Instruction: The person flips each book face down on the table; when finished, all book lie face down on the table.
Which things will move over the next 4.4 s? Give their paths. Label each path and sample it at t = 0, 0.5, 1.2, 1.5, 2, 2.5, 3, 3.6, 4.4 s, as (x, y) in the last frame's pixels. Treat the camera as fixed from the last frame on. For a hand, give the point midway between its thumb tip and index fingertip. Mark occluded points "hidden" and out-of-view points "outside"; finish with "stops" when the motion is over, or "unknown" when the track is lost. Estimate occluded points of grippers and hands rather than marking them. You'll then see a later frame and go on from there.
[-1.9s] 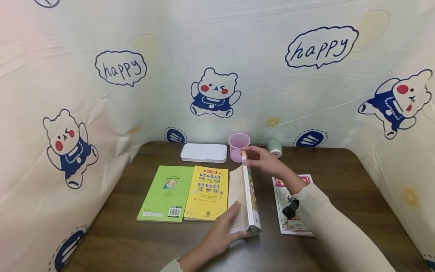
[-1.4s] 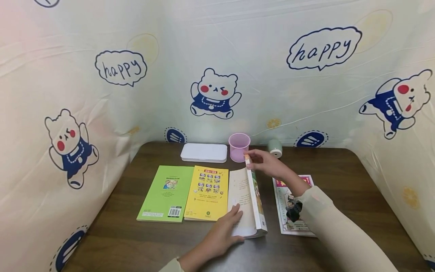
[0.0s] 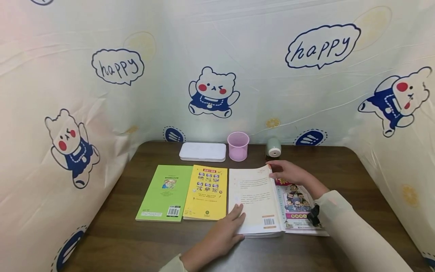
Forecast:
right hand: (262, 170) (263, 173) (260, 175) (260, 174) (267, 174) (283, 177) (292, 179) stops

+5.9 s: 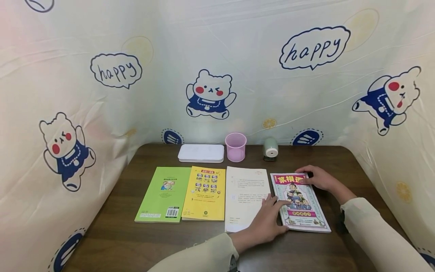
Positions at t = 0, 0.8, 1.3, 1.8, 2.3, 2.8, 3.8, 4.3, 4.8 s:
pale blue book with magenta title and cartoon cover: (298, 201) (299, 200) (300, 199) (299, 199) (299, 198) (297, 197) (287, 193) (285, 192) (283, 194)
left hand: (285, 216) (281, 204) (282, 204) (283, 203) (284, 202) (285, 199) (290, 200) stops
right hand: (292, 177) (292, 177) (291, 178) (291, 178) (289, 177) (285, 173) (276, 163) (276, 155) (274, 157)

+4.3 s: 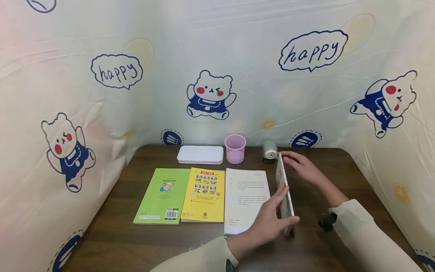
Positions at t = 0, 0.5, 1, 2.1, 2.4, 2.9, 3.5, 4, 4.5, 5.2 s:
pale blue book with magenta title and cartoon cover: (285, 193) (283, 194) (284, 195) (290, 197) (295, 197) (301, 199) (303, 202) (303, 204) (302, 206) (298, 207)
left hand: (289, 201) (291, 202) (290, 205) (287, 217) (290, 219) (293, 223) (293, 228) (290, 232) (288, 231) (285, 231)
right hand: (275, 156) (274, 158) (275, 159) (283, 161) (285, 161) (292, 162) (298, 165) (298, 171) (300, 174) (297, 181)

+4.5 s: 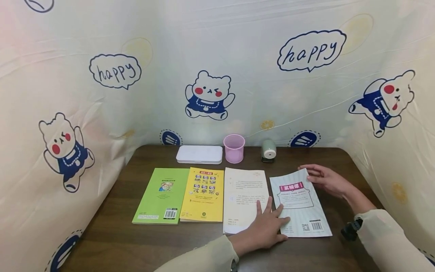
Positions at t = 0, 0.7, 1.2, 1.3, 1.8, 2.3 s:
right hand: (298, 172) (295, 179) stops

